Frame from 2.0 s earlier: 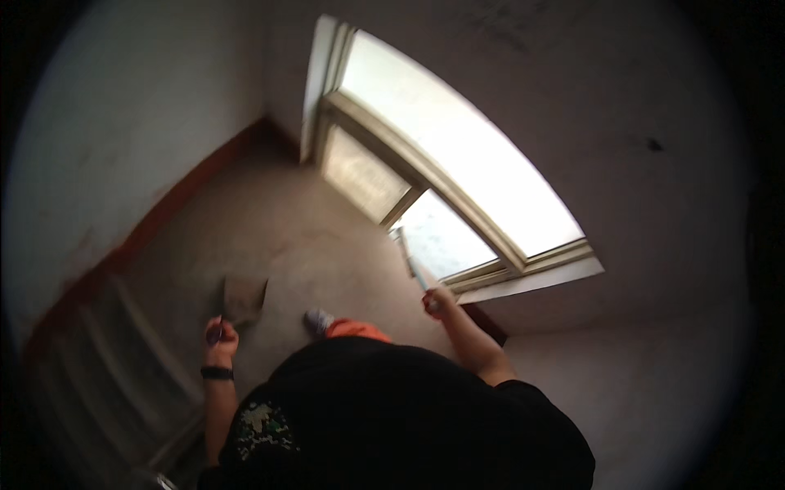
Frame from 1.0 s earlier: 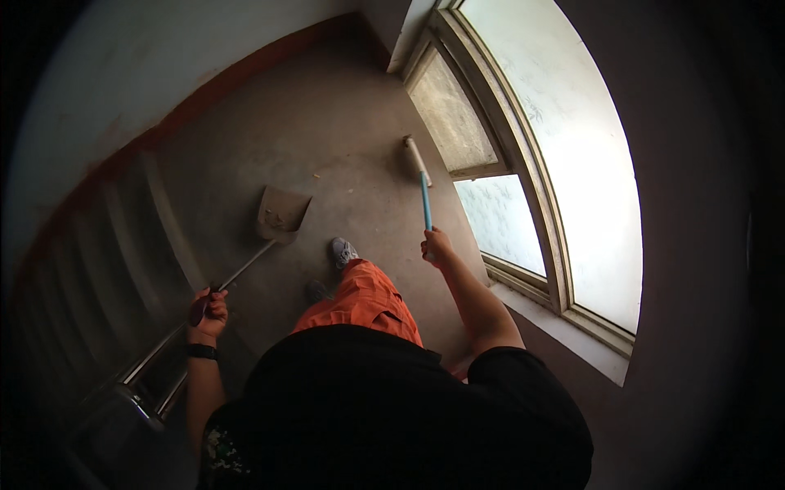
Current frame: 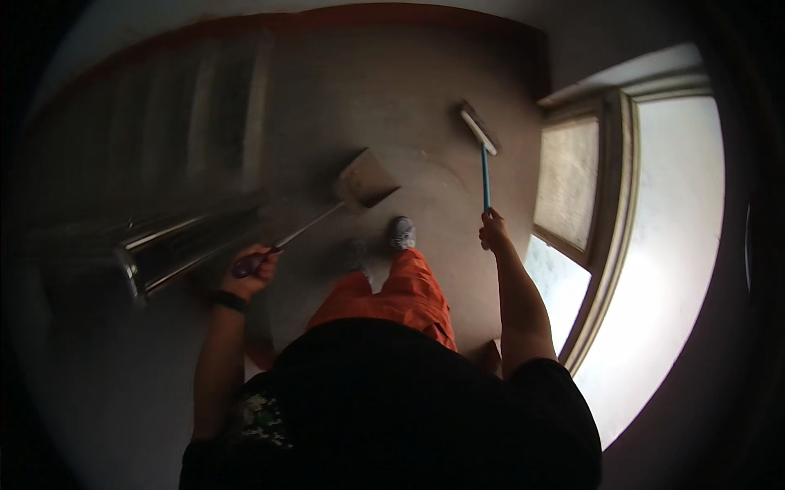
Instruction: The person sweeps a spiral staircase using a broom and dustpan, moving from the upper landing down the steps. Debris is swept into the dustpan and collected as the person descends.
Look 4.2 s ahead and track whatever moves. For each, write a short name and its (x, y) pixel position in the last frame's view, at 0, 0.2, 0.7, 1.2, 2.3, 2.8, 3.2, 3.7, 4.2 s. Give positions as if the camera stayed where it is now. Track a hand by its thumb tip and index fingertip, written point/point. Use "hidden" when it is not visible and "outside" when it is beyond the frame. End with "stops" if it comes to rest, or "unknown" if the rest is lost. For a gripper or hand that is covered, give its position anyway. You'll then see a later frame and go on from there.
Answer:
broom with blue handle: (485, 152) (444, 162) (455, 169) (408, 210) (420, 239) (407, 192) (445, 216) (378, 240) (410, 215)
dustpan with long purple-grip handle: (364, 183) (356, 184) (344, 194) (322, 234) (337, 247) (342, 245) (339, 247) (334, 247) (325, 266)
left hand: (263, 248)/(276, 253) (265, 249)/(278, 254) (265, 253)/(275, 259) (256, 278)/(263, 283) (258, 263)/(268, 269) (256, 264)/(260, 273) (253, 277)/(261, 283) (259, 272)/(269, 275) (244, 298)/(251, 303)
right hand: (480, 216)/(484, 210) (458, 249)/(463, 235) (488, 255)/(490, 244) (436, 290)/(440, 278) (428, 303)/(433, 293) (440, 265)/(442, 249) (468, 308)/(474, 294) (421, 320)/(424, 306) (432, 294)/(438, 278)

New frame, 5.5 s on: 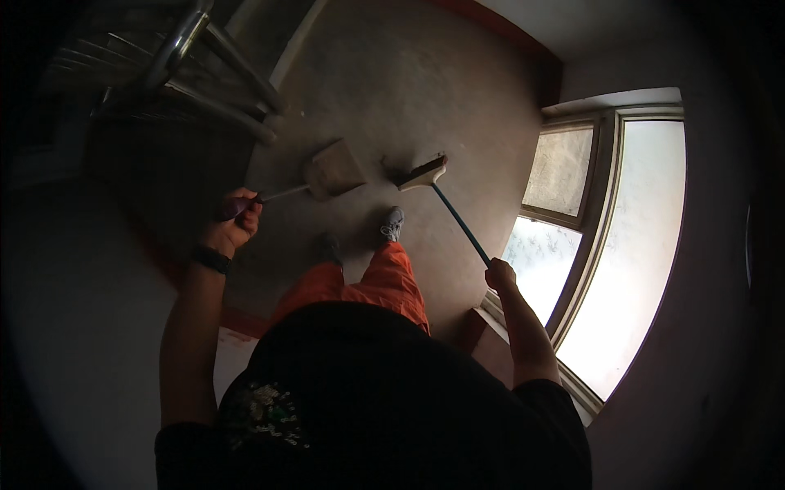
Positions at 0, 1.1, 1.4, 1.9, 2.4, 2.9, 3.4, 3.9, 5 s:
broom with blue handle: (434, 185) (442, 234) (450, 237) (465, 237) (462, 225) (442, 240) (458, 240) (510, 235) (500, 255)
dustpan with long purple-grip handle: (332, 173) (378, 195) (388, 195) (390, 194) (392, 193) (393, 192) (390, 192) stops
left hand: (254, 192)/(252, 202) (257, 172)/(259, 183) (255, 172)/(257, 182) (255, 174)/(257, 185) (262, 179)/(263, 190) (263, 176)/(264, 188) (256, 179)/(258, 191) (260, 177)/(261, 188) (269, 165)/(269, 175)
right hand: (489, 271)/(492, 268) (508, 280)/(505, 279) (511, 284)/(506, 283) (520, 293)/(518, 289) (530, 276)/(527, 269) (509, 267)/(504, 268) (517, 283)/(515, 278) (549, 304)/(549, 300) (523, 327)/(522, 325)

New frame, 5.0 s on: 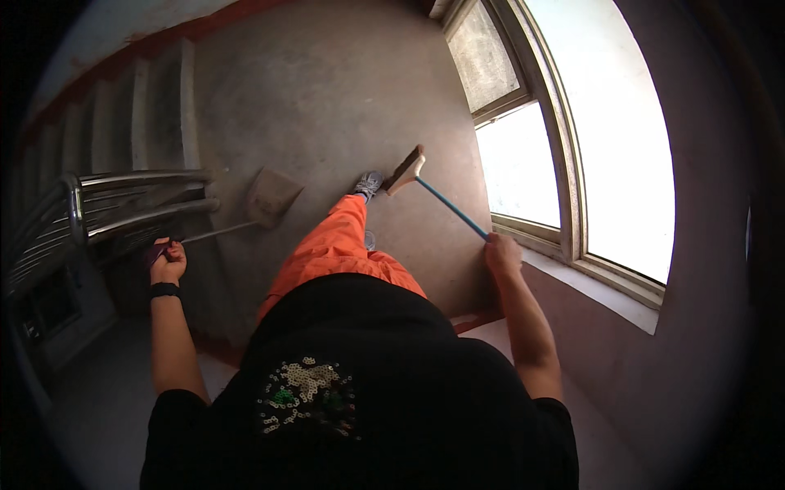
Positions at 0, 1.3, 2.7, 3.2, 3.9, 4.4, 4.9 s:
broom with blue handle: (420, 180) (414, 191) (327, 185) (292, 155) (320, 196) (293, 196) (259, 210)
dustpan with long purple-grip handle: (271, 198) (258, 193) (242, 228) (221, 233) (216, 245) (210, 251) (206, 246)
left hand: (165, 237)/(170, 242) (171, 257)/(181, 262) (165, 273)/(168, 281) (167, 273)/(168, 281) stops
right hand: (495, 243)/(496, 241) (464, 287)/(462, 286) (357, 248)/(358, 244) (347, 200)/(344, 190) (346, 266)/(351, 256) (340, 270)/(342, 259) (326, 279)/(329, 269)

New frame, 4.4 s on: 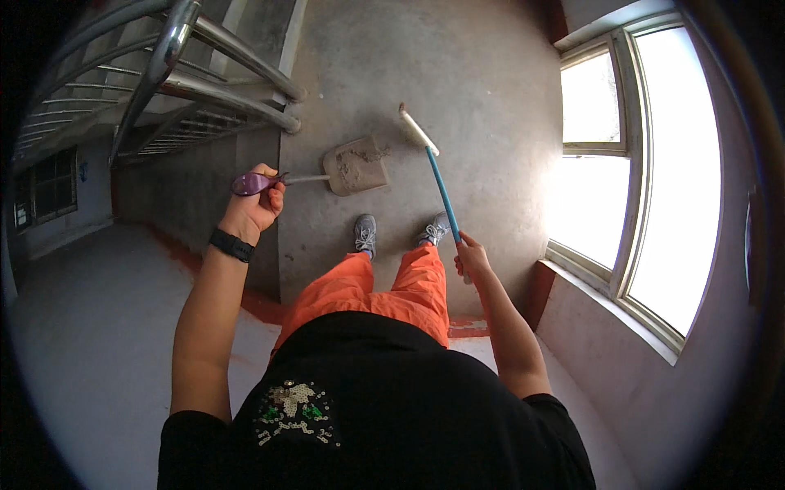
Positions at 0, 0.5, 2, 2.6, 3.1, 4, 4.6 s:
broom with blue handle: (429, 151) (392, 149) (312, 119) (456, 199) (487, 164) (550, 246) (547, 312)
dustpan with long purple-grip handle: (353, 168) (347, 160) (297, 178) (306, 184) (398, 168) (432, 191) (432, 196)
left hand: (275, 168)/(274, 180) (273, 172)/(270, 183) (223, 283)/(232, 283) (210, 273)/(218, 274) (239, 203)/(246, 212) (242, 152)/(241, 172) (241, 139)/(239, 160)
right hand: (457, 243)/(457, 233) (452, 248)/(450, 238) (398, 139)/(386, 133) (529, 262)/(524, 252) (507, 259)/(507, 248) (506, 307)/(512, 300) (488, 368)/(495, 360)

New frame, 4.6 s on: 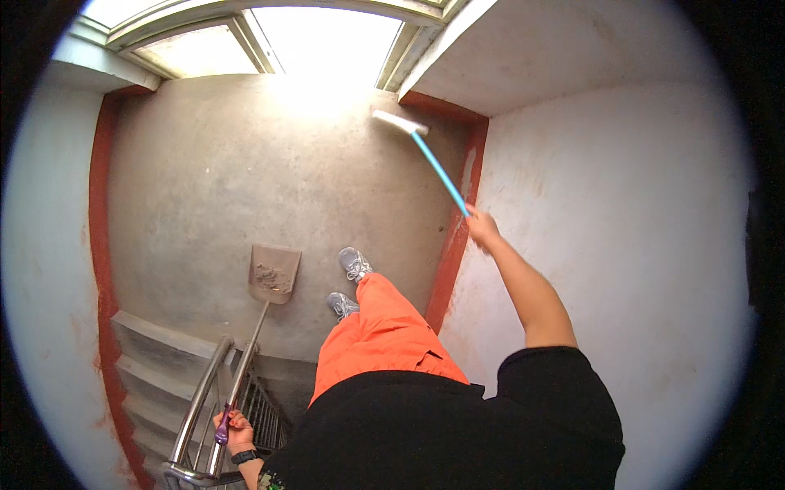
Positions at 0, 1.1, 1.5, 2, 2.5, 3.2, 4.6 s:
broom with blue handle: (415, 136) (419, 173) (459, 142) (432, 217) (430, 148) (318, 204) (402, 229)
dustpan with long purple-grip handle: (273, 274) (278, 276) (282, 275) (286, 279) (282, 284) (265, 299) (260, 324)
left hand: (218, 412)/(228, 416) (213, 410)/(223, 414) (211, 409)/(220, 413) (210, 407)/(221, 410) (212, 403)/(226, 405) (219, 401)/(231, 399) (224, 392)/(234, 394)
right hand: (468, 218)/(463, 205) (471, 251)/(466, 238) (495, 227)/(493, 216) (457, 311)/(457, 298) (451, 225)/(450, 211) (381, 314)/(381, 310) (454, 313)/(455, 312)

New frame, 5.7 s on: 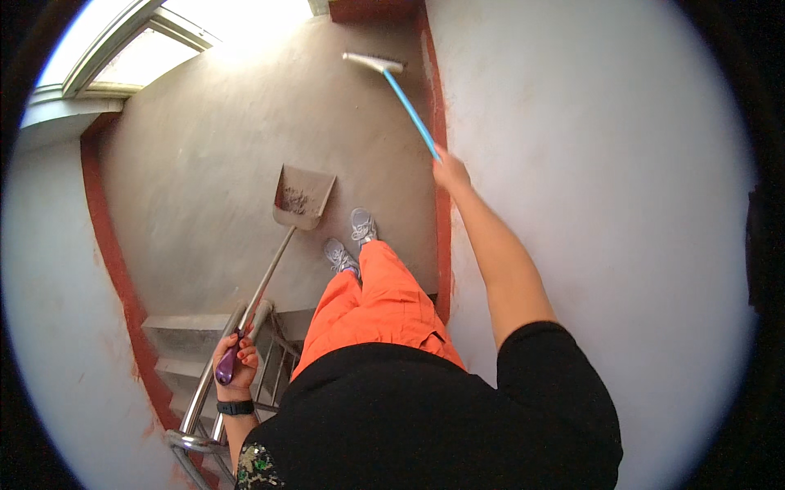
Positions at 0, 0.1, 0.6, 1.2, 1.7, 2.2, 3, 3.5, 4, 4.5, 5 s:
broom with blue handle: (388, 75) (382, 70) (407, 173) (394, 163) (408, 186) (385, 161) (394, 199) (373, 167) (332, 219) (385, 128) (333, 214)
dustpan with long purple-grip handle: (302, 200) (304, 198) (303, 209) (291, 223) (294, 225) (294, 234) (296, 260) (288, 278) (295, 276) (306, 252) (300, 264)
left hand: (232, 337)/(250, 326) (230, 336)/(248, 326) (235, 334)/(248, 326) (237, 333)/(249, 327) (237, 329)/(246, 325) (236, 328)/(246, 326) (234, 329)/(236, 332) (227, 297)/(228, 307) (240, 289)/(239, 301) stops
right hand: (438, 162)/(437, 147) (422, 147)/(420, 134) (468, 273)/(466, 256) (445, 255)/(443, 240) (441, 280)/(442, 265) (416, 243)/(419, 228) (395, 276)/(406, 261) (413, 264)/(418, 245) (412, 302)/(411, 285) (410, 202)/(413, 189) (423, 302)/(420, 283)

